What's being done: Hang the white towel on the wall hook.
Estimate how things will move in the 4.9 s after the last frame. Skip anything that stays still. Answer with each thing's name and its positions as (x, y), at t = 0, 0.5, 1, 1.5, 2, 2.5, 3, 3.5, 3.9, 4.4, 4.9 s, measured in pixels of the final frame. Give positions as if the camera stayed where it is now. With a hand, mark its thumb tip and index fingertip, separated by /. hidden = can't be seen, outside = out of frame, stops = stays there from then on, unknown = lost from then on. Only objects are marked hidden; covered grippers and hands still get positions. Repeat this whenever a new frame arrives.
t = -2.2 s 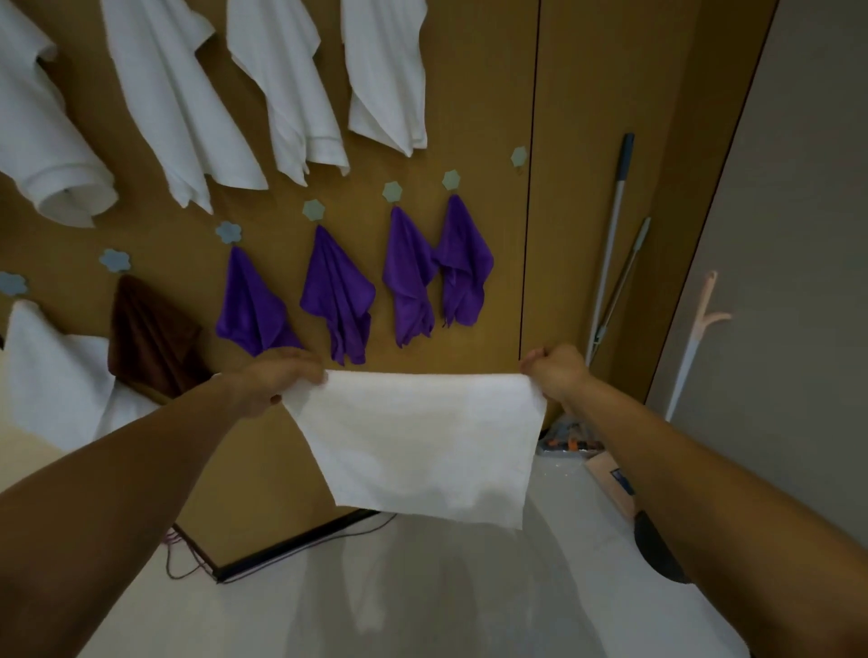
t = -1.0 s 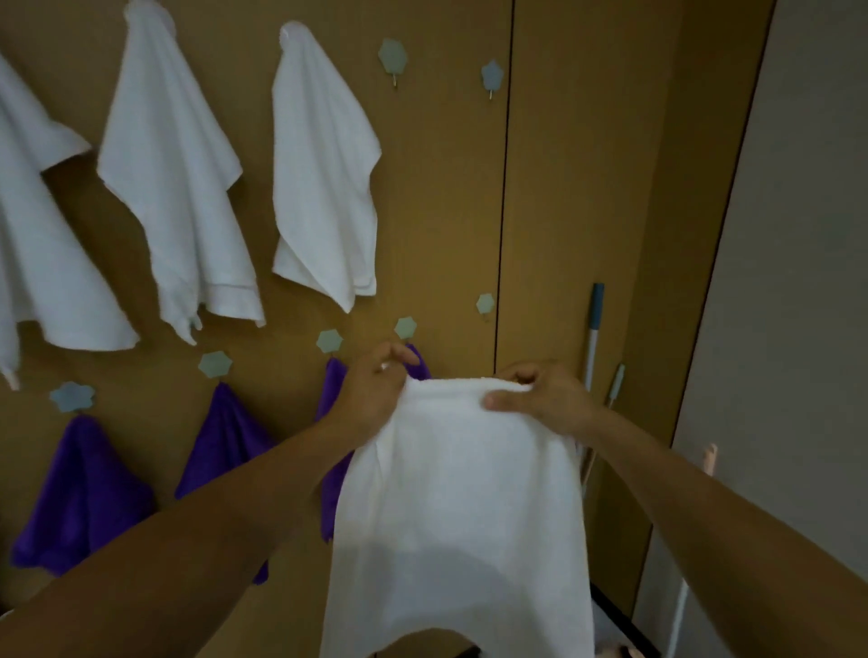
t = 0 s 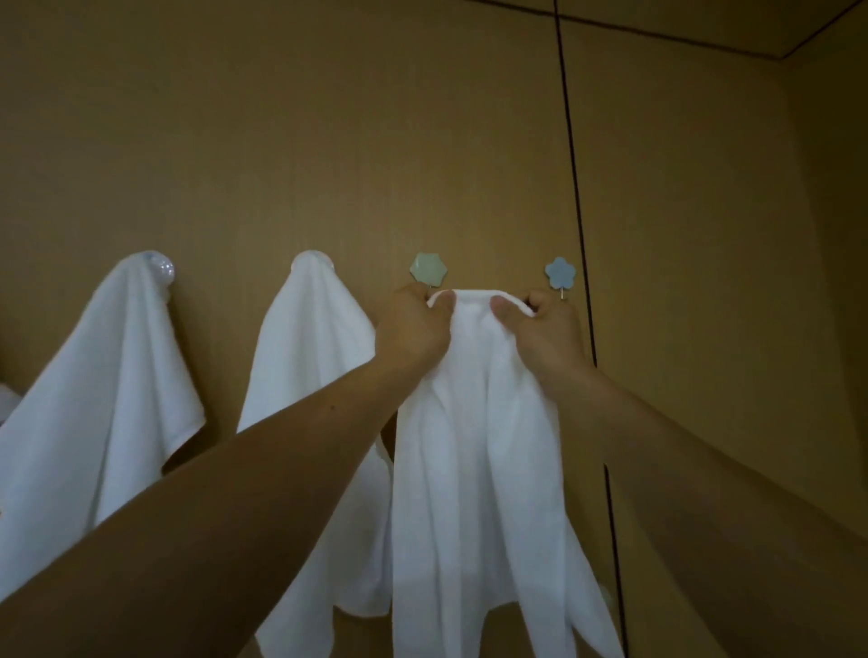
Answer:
white towel: (481, 468) (461, 436) (465, 450) (467, 459) (485, 458) (462, 478) (474, 487) (425, 491) stops
left hand: (444, 286)/(441, 303) (403, 273)/(393, 277) (422, 330)/(395, 335) (440, 348)/(424, 337) (407, 377)/(430, 372) (404, 369)/(406, 377) (451, 372)/(427, 329) (426, 475)/(431, 414) outside/(496, 605) unknown
right hand: (497, 300)/(509, 326) (454, 278)/(464, 287) (449, 303)/(471, 302) (434, 338)/(445, 299) (461, 349)/(456, 342) (442, 421)/(441, 400) (447, 387)/(465, 349) (499, 504)/(530, 436) outside unknown

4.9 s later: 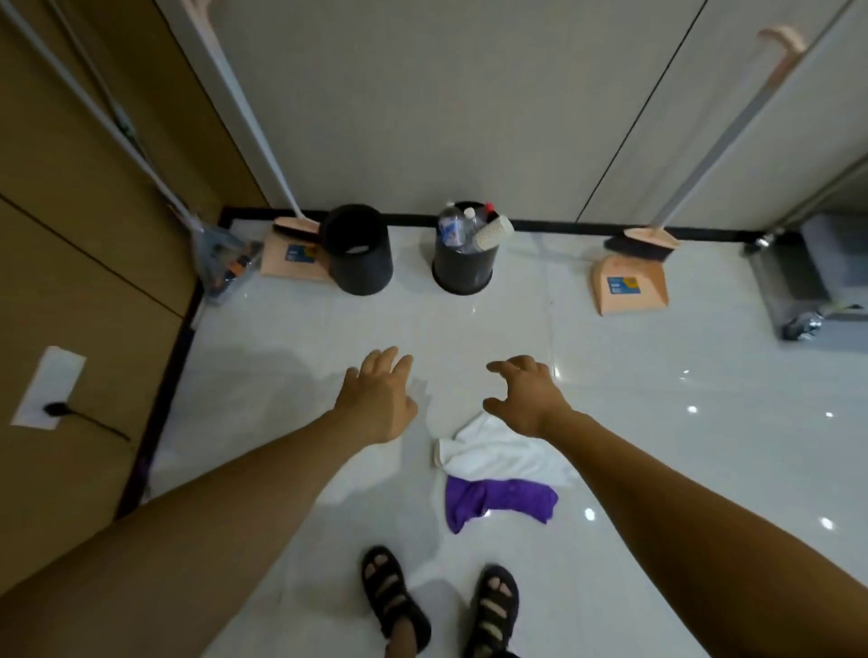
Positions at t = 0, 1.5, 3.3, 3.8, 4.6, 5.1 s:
white towel: (499, 453) (468, 431) hidden hidden outside (161, 16)
left hand: (410, 392)/(406, 349) (459, 424)/(462, 401) unknown
right hand: (484, 399)/(491, 362) (470, 381)/(473, 386) (220, 85)/(154, 152) outside outside outside

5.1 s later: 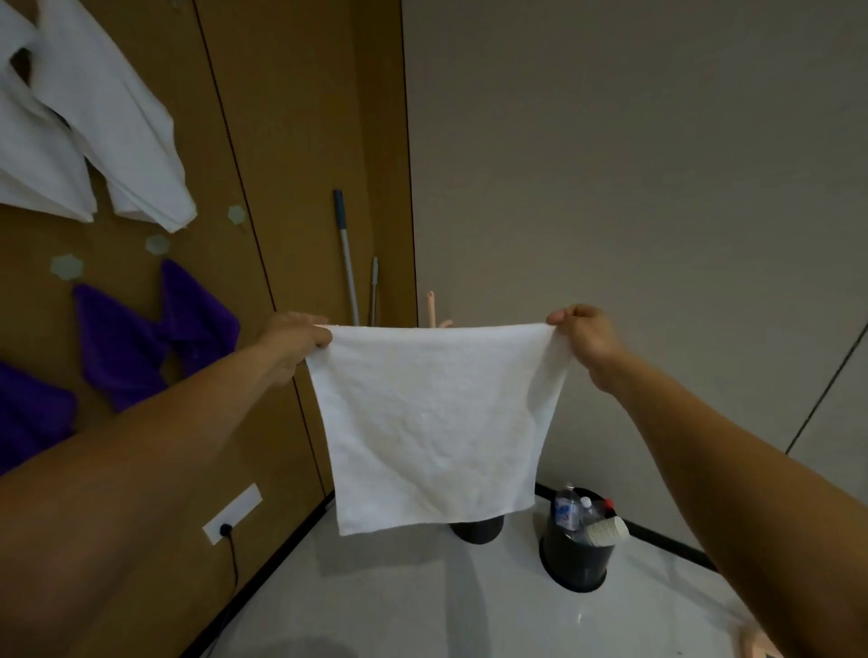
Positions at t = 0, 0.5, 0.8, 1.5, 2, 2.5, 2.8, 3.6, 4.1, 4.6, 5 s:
white towel: (437, 423) (366, 349) (358, 319) (338, 229) (260, 166) (212, 109) (214, 120) (223, 126) (223, 126) (222, 132) (230, 121)
left hand: (327, 342)/(329, 324) (294, 294)/(279, 300) (279, 258)/(276, 251) (309, 180)/(301, 191) (214, 70)/(212, 83) outside outside (188, 33)/(185, 50) (184, 54)/(179, 50) (211, 111)/(188, 99) (228, 164)/(197, 161)
right hand: (565, 325)/(547, 320) (450, 295)/(465, 296) (428, 243)/(422, 232) (331, 172)/(335, 181) (254, 79)/(263, 95) outside outside/(201, 4) (194, 42)/(188, 26) (211, 59)/(211, 58) (225, 114)/(220, 92) (257, 169)/(263, 160)

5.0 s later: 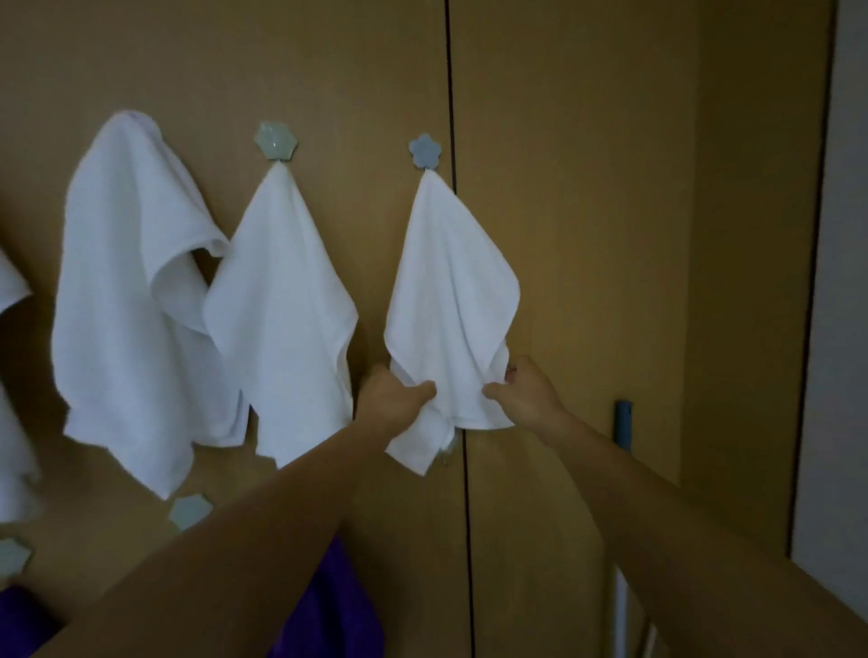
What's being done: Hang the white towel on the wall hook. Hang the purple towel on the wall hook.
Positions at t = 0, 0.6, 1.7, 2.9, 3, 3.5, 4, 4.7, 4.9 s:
left hand: (435, 381)/(399, 370) (506, 599)/(456, 543) unknown
right hand: (483, 385)/(499, 367) (572, 609)/(595, 549) unknown

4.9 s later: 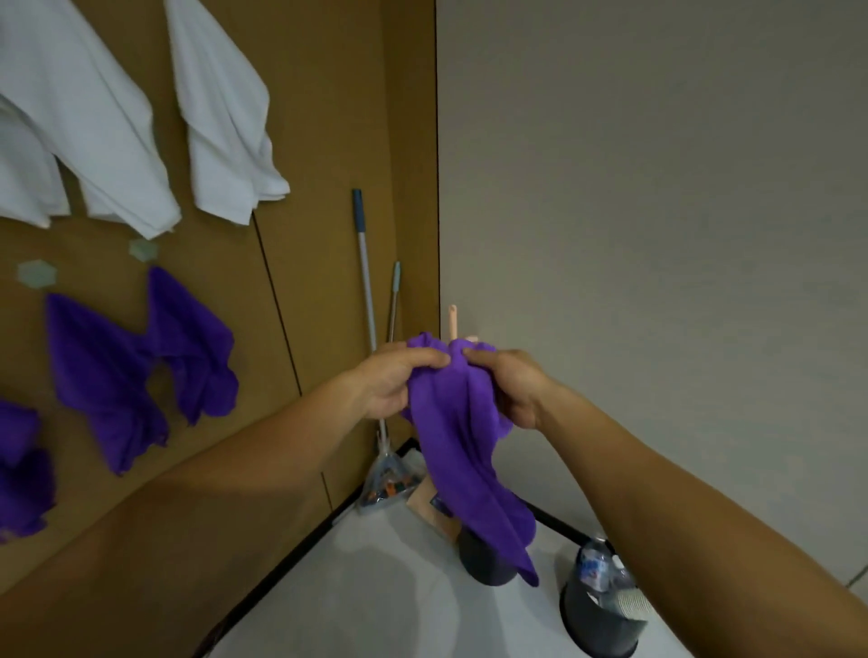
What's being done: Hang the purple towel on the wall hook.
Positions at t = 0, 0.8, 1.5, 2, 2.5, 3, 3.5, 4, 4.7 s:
purple towel: (464, 441) (354, 369) (363, 347) (357, 343) (367, 343) (365, 349) (365, 335) (349, 346) (363, 351)
left hand: (450, 366)/(457, 357) (309, 354)/(319, 366) (274, 320)/(285, 321) (234, 293)/(237, 310) (250, 313)/(258, 306) (242, 355)/(246, 362) (252, 305)/(260, 301) (217, 298)/(225, 294) (278, 320)/(272, 323)
right hand: (464, 353)/(452, 362) (444, 270)/(440, 282) (418, 257)/(416, 264) (417, 262)/(413, 272) (413, 254)/(413, 250) (411, 265)/(408, 254) (432, 267)/(431, 259) (422, 278)/(421, 269) (406, 311)/(414, 304)

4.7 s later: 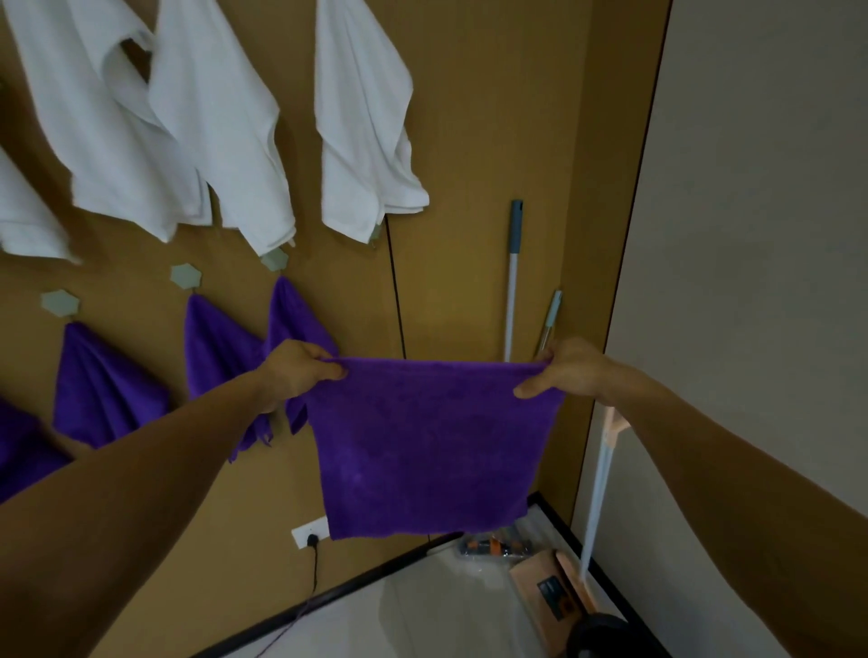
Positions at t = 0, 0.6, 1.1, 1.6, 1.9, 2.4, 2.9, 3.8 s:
purple towel: (431, 445) (414, 396) (402, 364) (401, 323) (388, 303) (391, 306) (388, 311) (385, 322)
left hand: (347, 372)/(341, 374) (334, 327)/(321, 326) (389, 324)/(384, 313) (376, 266)/(377, 271) (356, 249)/(354, 264) (362, 267)/(367, 279) (359, 290)/(351, 278) (371, 357)/(365, 333)
right hand: (511, 398)/(533, 385) (492, 313)/(492, 300) (404, 308)/(410, 302) (403, 260)/(403, 273) (393, 233)/(391, 244) (385, 254)/(401, 268) (401, 279)/(395, 271) (398, 324)/(394, 306)

